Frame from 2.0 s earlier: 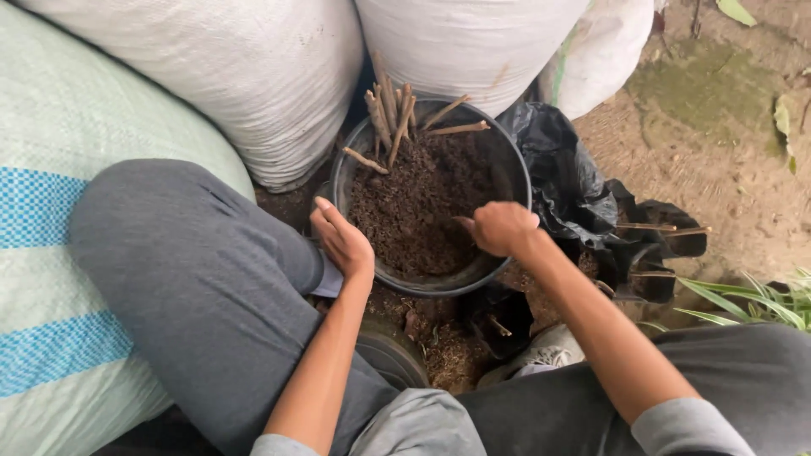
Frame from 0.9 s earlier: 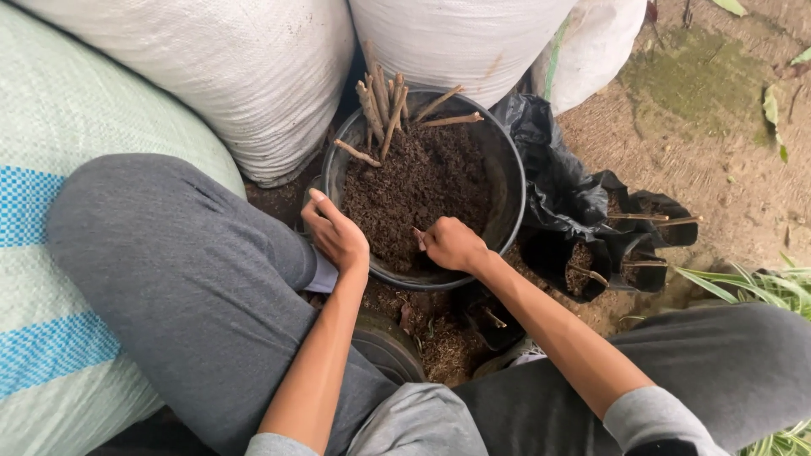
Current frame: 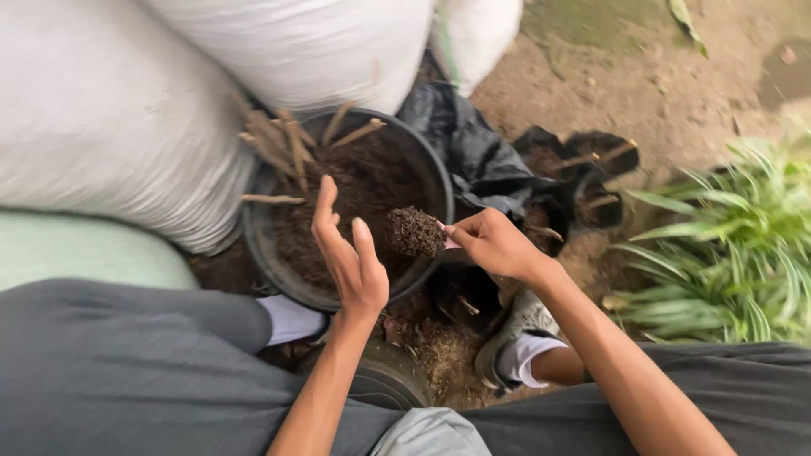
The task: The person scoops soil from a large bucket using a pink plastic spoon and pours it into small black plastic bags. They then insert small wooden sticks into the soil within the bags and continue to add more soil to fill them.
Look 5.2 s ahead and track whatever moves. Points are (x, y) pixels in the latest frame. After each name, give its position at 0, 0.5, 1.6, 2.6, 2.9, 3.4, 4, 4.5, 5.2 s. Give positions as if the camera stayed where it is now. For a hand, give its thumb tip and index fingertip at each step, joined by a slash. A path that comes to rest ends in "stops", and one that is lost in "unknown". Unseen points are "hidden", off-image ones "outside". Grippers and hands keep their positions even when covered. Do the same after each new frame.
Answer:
pink plastic spoon: (438, 237) (526, 279) (470, 284) (466, 301) (466, 295) (467, 284) (468, 272) (510, 224) (414, 236)
left hand: (354, 220)/(328, 183) (468, 267)/(468, 268) (470, 294)/(464, 290) (470, 281)/(463, 284) (474, 284)/(465, 290) (480, 280)/(456, 300) (478, 283)/(450, 297) (467, 243)/(455, 243) (462, 248)/(450, 258)
right hand: (455, 229)/(464, 259) (546, 281)/(549, 304) (494, 299)/(490, 279) (476, 312)/(485, 320) (494, 301)/(500, 300) (485, 275)/(484, 276) (490, 272)/(490, 276) (550, 231)/(541, 225) (574, 244)/(553, 241)

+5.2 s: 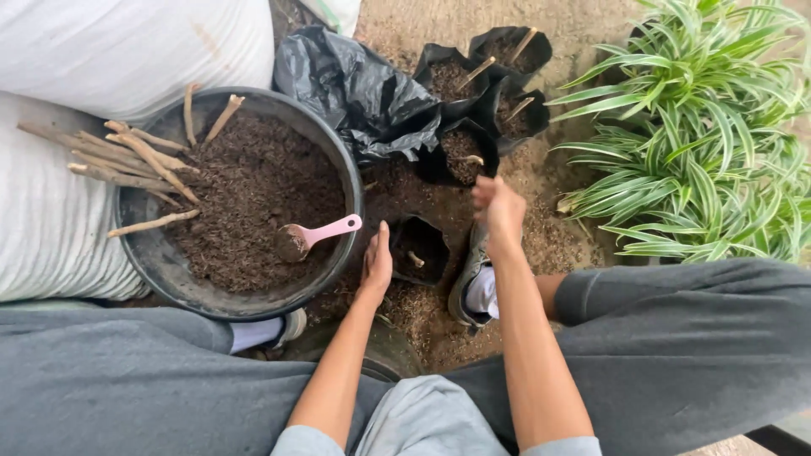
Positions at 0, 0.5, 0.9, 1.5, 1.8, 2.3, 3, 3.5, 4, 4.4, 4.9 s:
left hand: (385, 222)/(384, 232) (388, 220)/(385, 232) (394, 222)/(392, 235) (406, 196)/(400, 195) (415, 203)/(400, 204) (364, 235)/(387, 261) (363, 235)/(389, 261) (373, 244)/(372, 252) (387, 224)/(385, 224) (390, 228)/(394, 231) (359, 306)/(359, 286)
right hand: (493, 179)/(473, 182) (432, 198)/(439, 214) (421, 171)/(425, 201) (443, 213)/(438, 257) (439, 218)/(437, 249) (432, 206)/(429, 226) (400, 201)/(419, 226) (419, 189)/(431, 205) (431, 233)/(431, 260) (434, 228)/(450, 259) (345, 212)/(378, 207)

